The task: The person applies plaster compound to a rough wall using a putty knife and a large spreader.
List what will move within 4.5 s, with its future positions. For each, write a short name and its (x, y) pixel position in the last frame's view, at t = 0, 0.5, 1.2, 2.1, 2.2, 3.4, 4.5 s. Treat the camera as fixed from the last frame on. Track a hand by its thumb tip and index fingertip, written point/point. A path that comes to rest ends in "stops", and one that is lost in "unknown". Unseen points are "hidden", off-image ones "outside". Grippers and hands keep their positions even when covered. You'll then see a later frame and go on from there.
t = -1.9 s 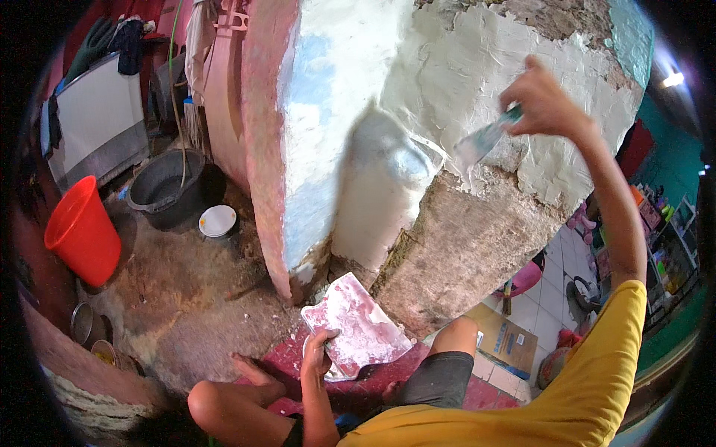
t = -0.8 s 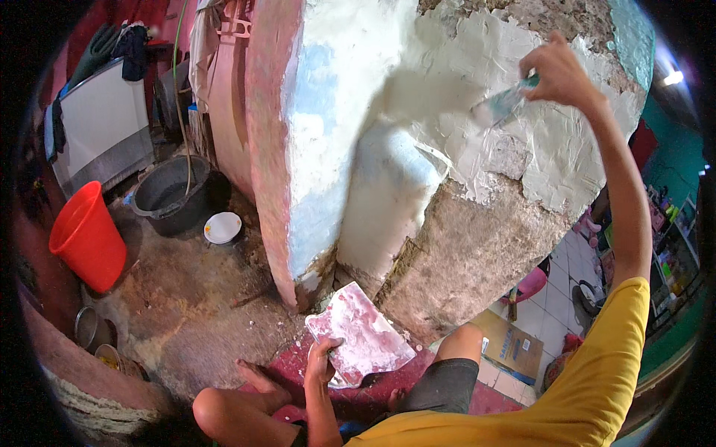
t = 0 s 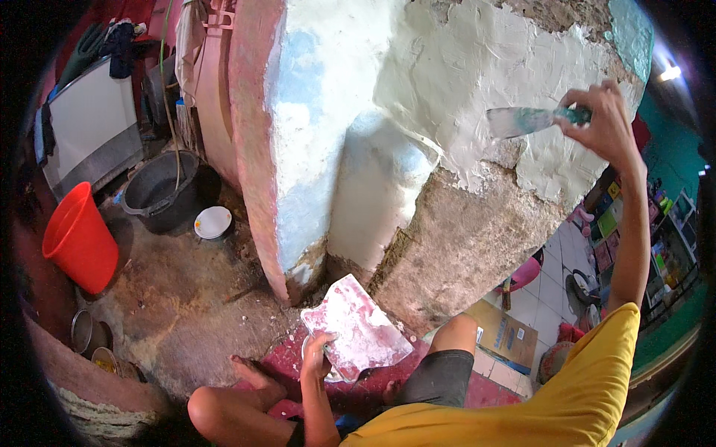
putty knife with teal handle: (537, 120) (387, 304) (430, 295) (428, 316) (429, 315) (451, 231) (467, 190)
large pink plaster-covered spreader: (355, 327) (357, 329) (347, 319) (334, 311) (334, 310) (356, 312) (359, 313)
left hand: (331, 336)/(334, 329) (323, 334)/(330, 325) (320, 332)/(323, 318) (320, 330)/(311, 314) (323, 330)/(313, 314) (343, 336)/(345, 326) (346, 331)/(341, 321)
right hand: (561, 125)/(569, 115) (406, 304)/(404, 300) (444, 307)/(442, 304) (454, 324)/(454, 313) (452, 325)/(452, 313) (468, 256)/(467, 248) (484, 208)/(484, 196)

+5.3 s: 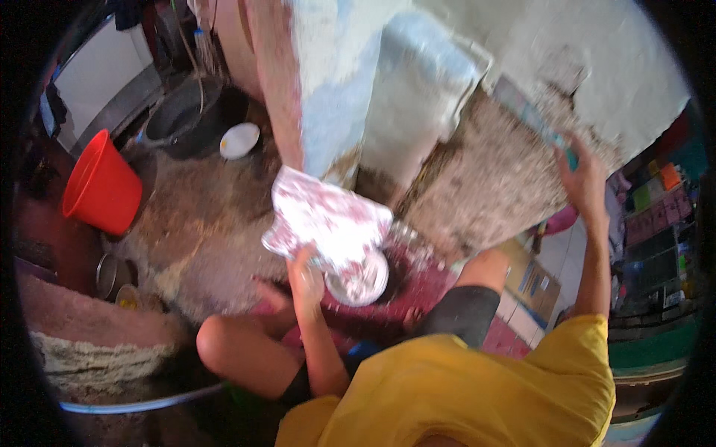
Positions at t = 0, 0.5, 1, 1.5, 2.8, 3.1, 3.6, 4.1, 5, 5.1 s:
putty knife with teal handle: (535, 121) (544, 101) (525, 104) (532, 103) (550, 134) (533, 106) (526, 100) (523, 185) (430, 233) (402, 233)
large pink plaster-covered spreader: (327, 223) (309, 234) (328, 235) (331, 233) (335, 234) (339, 233) (339, 234) (354, 238) (365, 268) (364, 269)
left hand: (311, 252)/(303, 236) (282, 255)/(284, 247) (305, 253)/(305, 245) (307, 251)/(306, 240) (319, 260)/(314, 246) (323, 260)/(319, 245) (320, 258)/(323, 248) (317, 250)/(329, 247) (329, 267)/(337, 257) (325, 266)/(335, 256)
right hand: (559, 148)/(566, 131) (566, 131)/(569, 113) (550, 131)/(550, 114) (553, 131)/(555, 116) (568, 161)/(571, 145) (554, 138)/(558, 123) (552, 133)/(555, 115) (541, 214)/(537, 203) (452, 236)/(439, 235) (434, 235)/(422, 231)

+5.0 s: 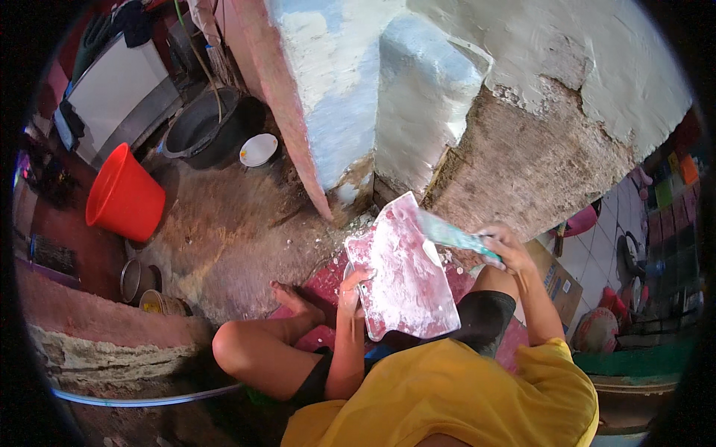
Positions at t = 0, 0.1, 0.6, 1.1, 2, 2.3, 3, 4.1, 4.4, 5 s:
putty knife with teal handle: (461, 239) (434, 240) (469, 263) (449, 240) (525, 155) (532, 127) (548, 135) (518, 117) (523, 112) (555, 133)
large pink plaster-covered spreader: (401, 274) (399, 275) (373, 247) (407, 262) (407, 247) (409, 249) (401, 252) stops
left hand: (366, 274)/(373, 265) (363, 274)/(371, 264) (354, 270)/(354, 250) (391, 275)/(391, 258) (393, 266)/(393, 257) (396, 269)/(394, 259) (390, 268)/(389, 258) (395, 270)/(393, 261) stops
right hand: (481, 241)/(469, 240) (464, 241)/(453, 238) (490, 281)/(489, 265) (469, 262)/(471, 245) (536, 182)/(535, 169) (553, 151)/(547, 155) (568, 158)/(568, 167) (539, 148)/(542, 136) (543, 140)/(547, 127) (576, 163)/(580, 146)

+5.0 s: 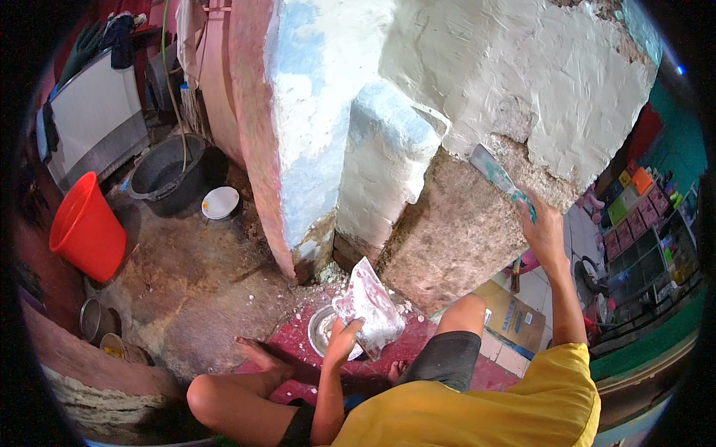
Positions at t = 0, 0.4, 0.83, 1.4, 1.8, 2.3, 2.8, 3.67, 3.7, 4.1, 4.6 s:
putty knife with teal handle: (503, 182) (482, 162) (524, 185) (526, 178) (502, 149) (497, 144) (508, 136) (564, 128) (573, 134) (549, 89) (576, 153)
left hand: (361, 321)/(359, 312) (362, 321)/(361, 310) (360, 321)/(359, 315) (357, 321)/(356, 311) (357, 319)/(356, 307) (362, 320)/(361, 310) (360, 322)/(360, 311) (352, 318)/(349, 307) (352, 319)/(350, 307) (348, 317)/(345, 307) (347, 317)/(344, 302)
right hand: (524, 205)/(526, 190) (501, 184)/(503, 173) (542, 204)/(544, 191) (547, 196)/(550, 184) (525, 170)/(527, 158) (522, 165)/(524, 153) (535, 157)/(538, 147) (584, 150)/(588, 140) (593, 156)/(596, 146) (570, 110)/(575, 101) (597, 178)/(604, 164)

